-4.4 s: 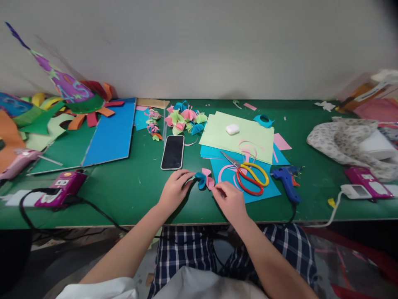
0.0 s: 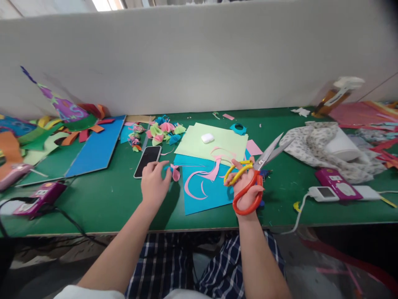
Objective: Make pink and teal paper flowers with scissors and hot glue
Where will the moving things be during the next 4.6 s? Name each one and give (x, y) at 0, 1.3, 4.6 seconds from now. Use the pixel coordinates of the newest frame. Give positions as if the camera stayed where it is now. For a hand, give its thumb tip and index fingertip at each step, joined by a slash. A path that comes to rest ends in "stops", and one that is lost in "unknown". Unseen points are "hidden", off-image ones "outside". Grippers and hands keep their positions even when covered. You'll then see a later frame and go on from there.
red and yellow scissors: (254, 173) (262, 171) (234, 172)
left hand: (172, 169)/(171, 163) (212, 166)/(214, 163) (237, 122)/(235, 120)
right hand: (265, 187)/(249, 156) (279, 181)/(257, 155) (228, 175)/(231, 163)

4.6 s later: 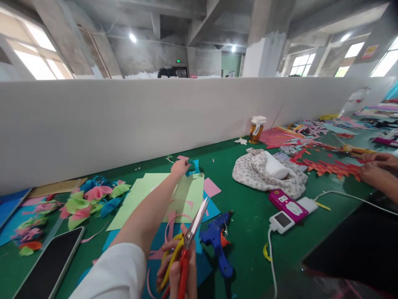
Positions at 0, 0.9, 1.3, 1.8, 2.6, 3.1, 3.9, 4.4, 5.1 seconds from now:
red and yellow scissors: (186, 243) (192, 251) (195, 242) (187, 253) (170, 263) (174, 255) (170, 265) outside outside
teal paper piece with round cutout: (194, 168) (144, 252) (146, 245) (149, 246) outside outside (7, 235) (29, 226) (39, 226)
left hand: (191, 165)/(188, 162) (145, 244)/(150, 221) (140, 248)/(153, 239) (140, 274)/(154, 255) outside (110, 285)/(124, 274) (60, 233)/(55, 256) (69, 228)/(72, 242) (73, 233)/(76, 242)
right hand: (173, 257)/(182, 227) (167, 256)/(183, 227) (176, 244)/(191, 220) (166, 256)/(179, 235) (151, 280)/(155, 257) (150, 270)/(168, 233) (151, 274)/(166, 250) outside/(140, 286) outside/(135, 292)

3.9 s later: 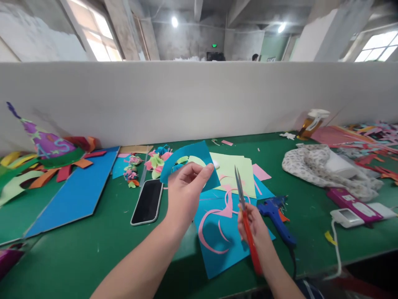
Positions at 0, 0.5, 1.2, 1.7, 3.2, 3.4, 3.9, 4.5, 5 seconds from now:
red and yellow scissors: (245, 216) (235, 229) stops
teal paper piece with round cutout: (190, 156) (190, 155) (194, 158) (198, 160) (204, 162) stops
left hand: (210, 164)/(205, 177) (212, 163)/(209, 173) (216, 166)/(212, 173) (215, 166)/(213, 176) (214, 166)/(212, 175) (215, 166)/(212, 174) (218, 168)/(214, 179) (214, 165)/(212, 175) (219, 167)/(213, 180)
right hand: (233, 216)/(236, 206) (225, 250)/(228, 221) (225, 246)/(227, 223) (226, 246)/(227, 227) (228, 244)/(225, 224) (229, 251)/(224, 225) (233, 248)/(223, 226) (239, 252)/(222, 227) (237, 247)/(222, 228)

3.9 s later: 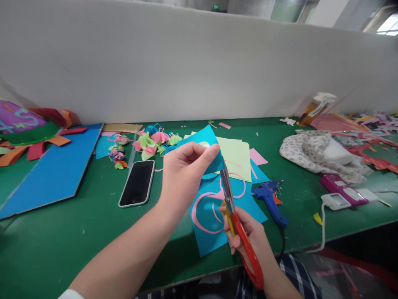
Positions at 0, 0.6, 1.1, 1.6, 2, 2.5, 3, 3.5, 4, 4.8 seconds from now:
left hand: (218, 147)/(212, 161) (214, 143)/(211, 157) (219, 146)/(212, 162) (219, 147)/(211, 162) (220, 146)/(209, 163) (219, 146)/(208, 163) (223, 151)/(216, 166) (221, 150)/(217, 165) (221, 151)/(215, 165) (225, 152)/(218, 168)
right hand: (231, 234)/(219, 210) (237, 239)/(218, 212) (235, 235)/(217, 212) (235, 223)/(218, 213) (239, 225)/(218, 215) (241, 234)/(217, 215) (238, 221)/(219, 217) (236, 220)/(218, 216) (248, 249)/(219, 217) (235, 218)/(219, 211)

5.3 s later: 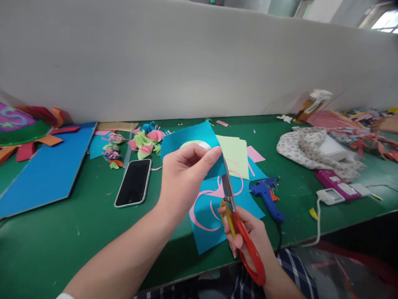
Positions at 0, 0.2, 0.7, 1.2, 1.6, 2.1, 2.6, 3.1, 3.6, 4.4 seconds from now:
teal paper piece with round cutout: (196, 138) (196, 138) (193, 134) (195, 137) (198, 139) (198, 139) (198, 138) (196, 140) (199, 146) (202, 147)
left hand: (220, 149)/(213, 165) (219, 149)/(213, 165) (214, 144)/(215, 153) (219, 149)/(220, 162) (222, 152)/(221, 166) (222, 153)/(222, 165) (222, 150)/(223, 161) (217, 148)/(214, 164) (223, 154)/(221, 171) (225, 155)/(223, 171)
right hand: (226, 226)/(217, 211) (223, 224)/(218, 213) (221, 223)/(217, 211) (231, 231)/(217, 208) (233, 219)/(218, 206) (230, 224)/(219, 209) (223, 221)/(218, 208) (230, 222)/(218, 206) (235, 215)/(218, 205) (234, 220)/(218, 207)

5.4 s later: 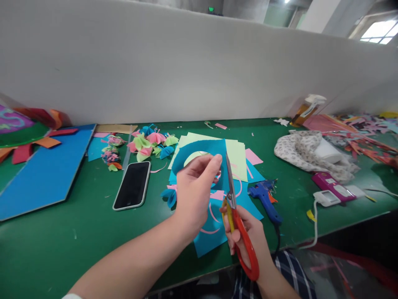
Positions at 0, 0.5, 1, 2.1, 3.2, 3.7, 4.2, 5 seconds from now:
red and yellow scissors: (234, 209) (232, 210) (233, 211) (237, 209) (238, 208) (242, 208) (242, 205) (225, 219)
teal paper piece with round cutout: (201, 149) (201, 151) (202, 152) (206, 155) (211, 157) (214, 160) (211, 158) (171, 135)
left hand: (220, 156)/(220, 167) (222, 157)/(219, 172) (223, 157)/(219, 174) (228, 163)/(225, 177) (231, 165)/(228, 179) (234, 168)/(231, 183) (231, 164)/(228, 179) (193, 137)/(191, 145)
right hand: (231, 228)/(219, 211) (236, 232)/(217, 208) (233, 212)/(217, 209) (236, 216)/(220, 205) (237, 222)/(221, 206) (242, 226)/(224, 206) (244, 219)/(226, 206) (217, 248)/(212, 216)

